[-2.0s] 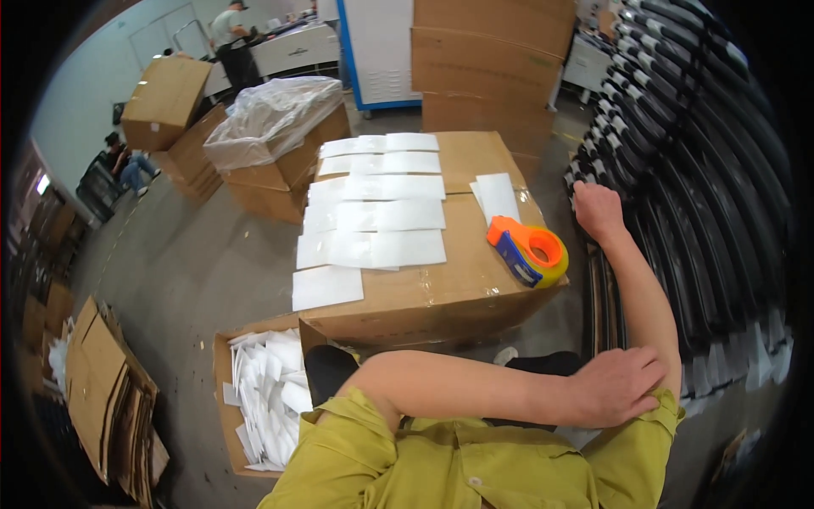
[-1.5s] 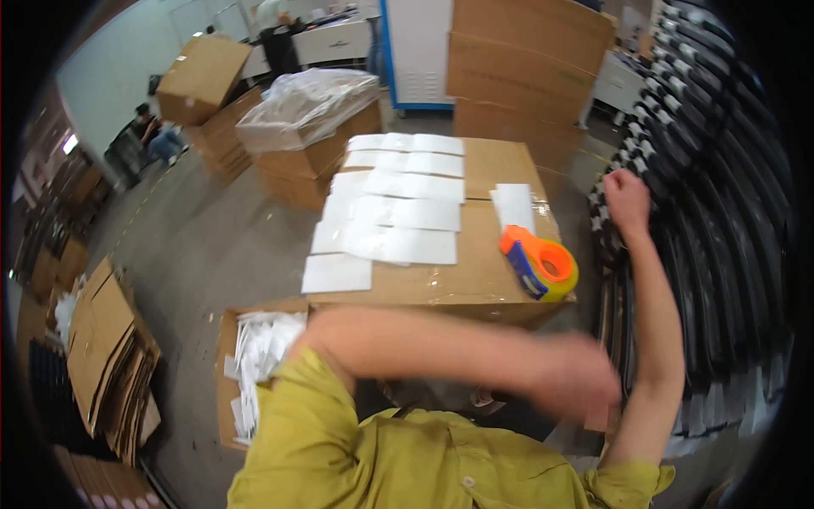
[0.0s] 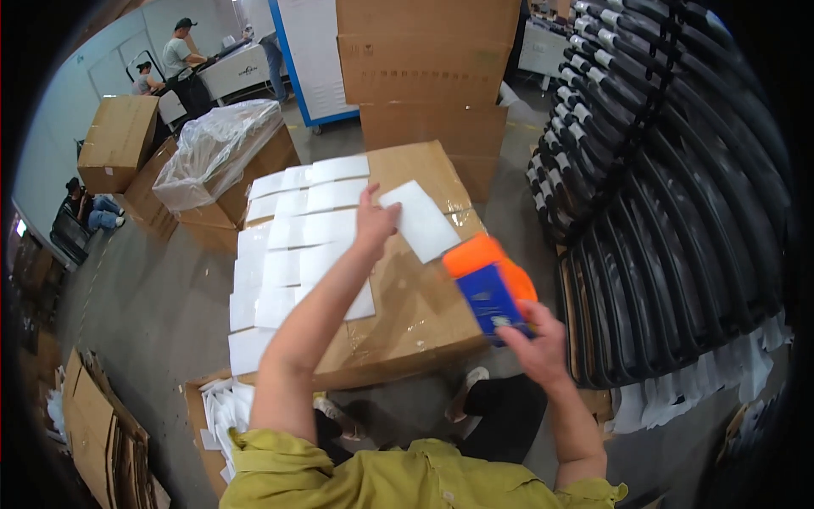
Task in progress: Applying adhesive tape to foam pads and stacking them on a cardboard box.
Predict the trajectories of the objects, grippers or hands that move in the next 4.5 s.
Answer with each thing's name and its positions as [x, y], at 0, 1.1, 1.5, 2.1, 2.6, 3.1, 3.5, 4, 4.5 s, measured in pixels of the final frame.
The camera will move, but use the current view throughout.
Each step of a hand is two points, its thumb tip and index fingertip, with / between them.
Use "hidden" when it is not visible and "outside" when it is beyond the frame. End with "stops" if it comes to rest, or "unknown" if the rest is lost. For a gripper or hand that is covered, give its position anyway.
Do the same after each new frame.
orange and blue tape dispenser: [491, 290] [469, 417] [472, 433] [479, 420] [489, 396] [489, 387] [484, 407] [488, 425] [491, 445]
white foam pad: [421, 221] [413, 324] [413, 324] [413, 324] [413, 324] [423, 323] [425, 329] [413, 316] [462, 426]
left hand: [399, 210]/[382, 192] [434, 374]/[432, 379] [409, 348]/[415, 355] [440, 375]/[434, 376] [411, 292]/[403, 291] [403, 293]/[394, 274] [441, 352]/[449, 362] [431, 336]/[438, 334] [401, 416]/[410, 398]
right hand: [503, 333]/[514, 310] [493, 448]/[490, 428] [498, 451]/[498, 432] [506, 442]/[503, 425] [512, 406]/[514, 399] [505, 393]/[509, 391] [506, 414]/[508, 410] [512, 443]/[512, 434] [517, 410]/[505, 409]

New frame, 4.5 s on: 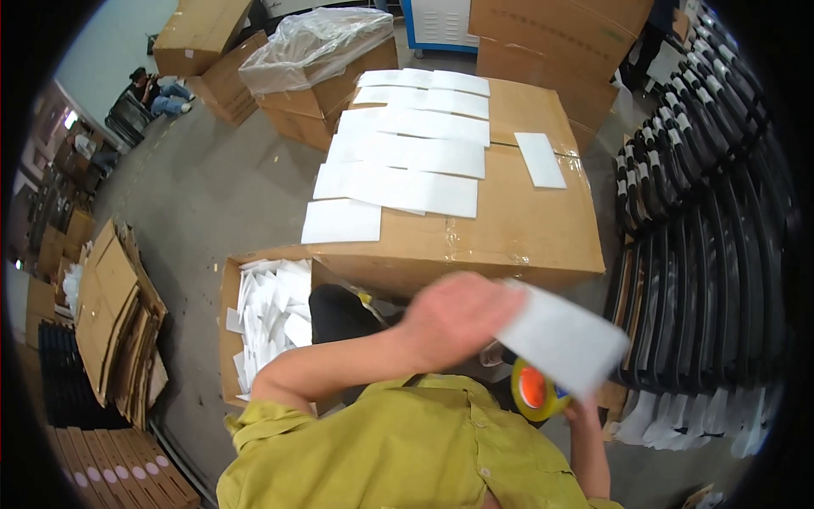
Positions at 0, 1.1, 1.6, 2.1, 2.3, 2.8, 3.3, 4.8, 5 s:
orange and blue tape dispenser: [539, 388] [549, 368] [575, 369] [562, 375] [560, 371] [554, 339] [549, 349] [549, 352] [551, 346]
white foam pad: [560, 337] [426, 242] stops
white foam pad: [541, 160] [530, 153] [538, 231] [547, 236] [547, 236] [536, 244] [543, 254] [501, 83] [496, 86]
left hand: [494, 317]/[514, 296] [541, 192]/[540, 187] [526, 284]/[528, 273] [559, 320]/[550, 322] [557, 261]/[549, 261] [540, 220]/[536, 211] [499, 263]/[486, 290] [486, 85]/[489, 69] [482, 89]/[483, 73]
right hand: [575, 359]/[562, 355] [571, 371]/[565, 375] [597, 391]/[590, 381] [575, 407]/[576, 391] [568, 403]/[572, 390] [569, 357]/[566, 359] [564, 362]/[560, 363] [573, 363]/[562, 370] [572, 362]/[562, 370]

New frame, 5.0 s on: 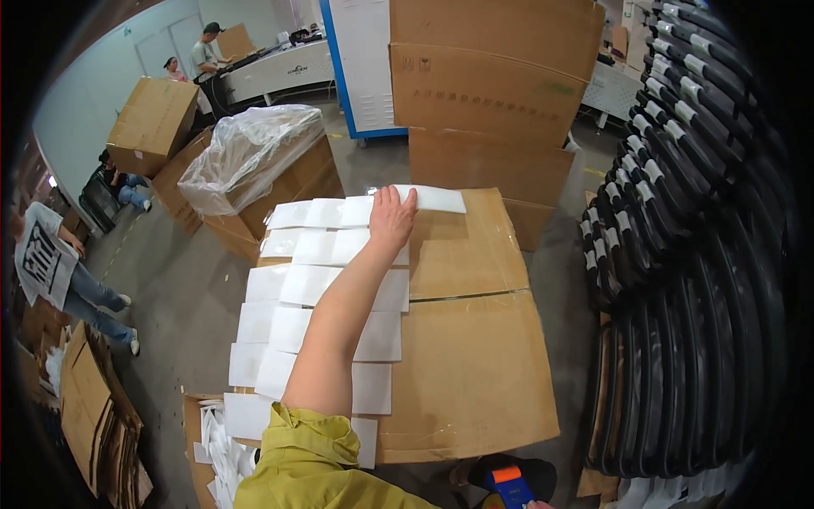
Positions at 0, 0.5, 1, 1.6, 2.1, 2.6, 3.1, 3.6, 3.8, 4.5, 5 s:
orange and blue tape dispenser: [510, 489] [508, 483] [486, 501] [475, 499] [540, 498] outside outside outside outside [529, 507] outside
white foam pad: [429, 200] [415, 210] stops
stack of white foam pads: hidden hidden hidden hidden hidden hidden [215, 429] [418, 443] [486, 380] [503, 406] [489, 387]
left hand: [411, 209]/[410, 188] [410, 220]/[399, 204] [305, 274]/[300, 253] [263, 458]/[248, 460] [267, 429]/[264, 444] [275, 421]/[276, 417] [232, 438]/[223, 431] [459, 378]/[436, 330] [500, 347]/[479, 314] [478, 418]/[489, 356] [493, 393]/[496, 359]
right hand: [533, 503]/[523, 508] [530, 500]/[520, 503] [508, 505]/outside outside [563, 507]/[560, 508] outside outside outside outside outside outside

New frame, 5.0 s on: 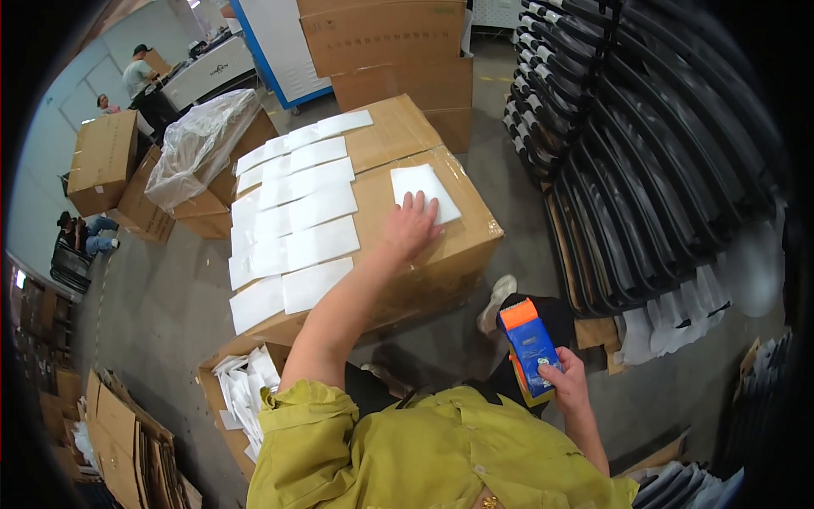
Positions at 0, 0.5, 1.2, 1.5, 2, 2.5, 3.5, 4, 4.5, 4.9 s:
orange and blue tape dispenser: [529, 351] [526, 324] [500, 352] [497, 358] [481, 340] [467, 326] [470, 338] [485, 352] [492, 335] [496, 328]
white foam pad: [426, 195] [415, 227] [411, 247] [411, 247] [411, 247] [417, 251] [414, 253] [527, 337] [368, 129] [356, 140]
left hand: [441, 230]/[434, 203] [416, 263]/[417, 235] [472, 304]/[471, 312] [464, 307]/[466, 320] [451, 288]/[447, 293] [408, 230]/[403, 230] [428, 268]/[432, 267] [473, 325]/[481, 316] [346, 148]/[345, 129] [351, 156]/[340, 146]
right hand: [541, 366]/[543, 358] [541, 352]/[542, 337] [522, 391]/[524, 360] [517, 397]/[520, 364] [504, 381]/[506, 355] [484, 345]/[488, 337] [481, 360]/[487, 348] [519, 327]/[501, 323] [503, 327]/[501, 335] [506, 322]/[506, 328]

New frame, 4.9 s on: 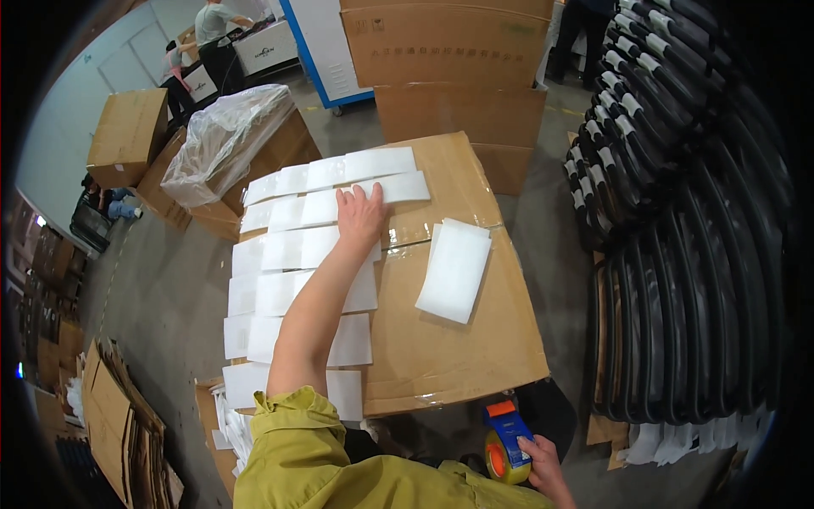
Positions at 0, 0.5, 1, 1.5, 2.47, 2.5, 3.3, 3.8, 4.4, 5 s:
orange and blue tape dispenser: [509, 442] [505, 445] [499, 459] [507, 474] [503, 490] [504, 491] [489, 501] [473, 496] [457, 488] [454, 465]
white foam pad: hidden hidden [459, 268] [401, 368] [412, 431] [412, 431] [412, 431] [412, 431] [412, 431] [425, 390]
left hand: [386, 205]/[374, 188] [422, 215]/[403, 195] [465, 291]/[442, 234] [392, 366]/[375, 332] [453, 441]/[451, 418] [447, 432]/[440, 398] [469, 481]/[468, 483] [451, 464]/[449, 463] [427, 353]/[423, 348] [414, 332]/[416, 317]
right hand: [521, 439]/[518, 442] [521, 442]/[516, 444] [514, 459]/[509, 459] [521, 475]/[513, 472] outside/[519, 498] outside/[521, 497] outside/[513, 508] outside/[495, 508] outside/[475, 497] [464, 480]/[467, 469]

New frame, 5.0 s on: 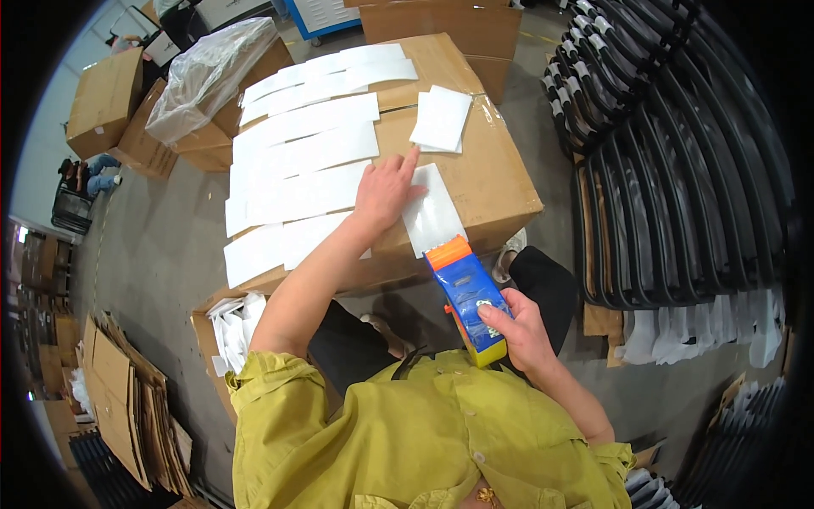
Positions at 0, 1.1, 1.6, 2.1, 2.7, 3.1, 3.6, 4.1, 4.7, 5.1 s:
orange and blue tape dispenser: [468, 299] [487, 324] [503, 325] [502, 312] [496, 313] [496, 323] [521, 317] [505, 328] [497, 303] [490, 299]
white foam pad: [431, 210] [416, 177] [488, 177] [380, 103] stops
white foam pad: hidden hidden hidden hidden [446, 121] [455, 119] [429, 207] stops
left hand: [413, 181]/[413, 168] [431, 201]/[432, 201] [421, 196]/[426, 160] [368, 117]/[358, 103] [427, 130]/[409, 114] [448, 137]/[443, 121] [429, 240]/[416, 220] [478, 274]/[469, 273] [415, 177]/[410, 173] [398, 197]/[391, 198]
right hand: [481, 310]/[480, 308] [503, 353]/[506, 340] [523, 314]/[514, 317] [516, 308]/[511, 314] [512, 310]/[506, 315] [513, 323]/[504, 325] [544, 345]/[540, 329] [524, 369]/[529, 343] [520, 324]/[520, 314] [510, 312]/[509, 307]

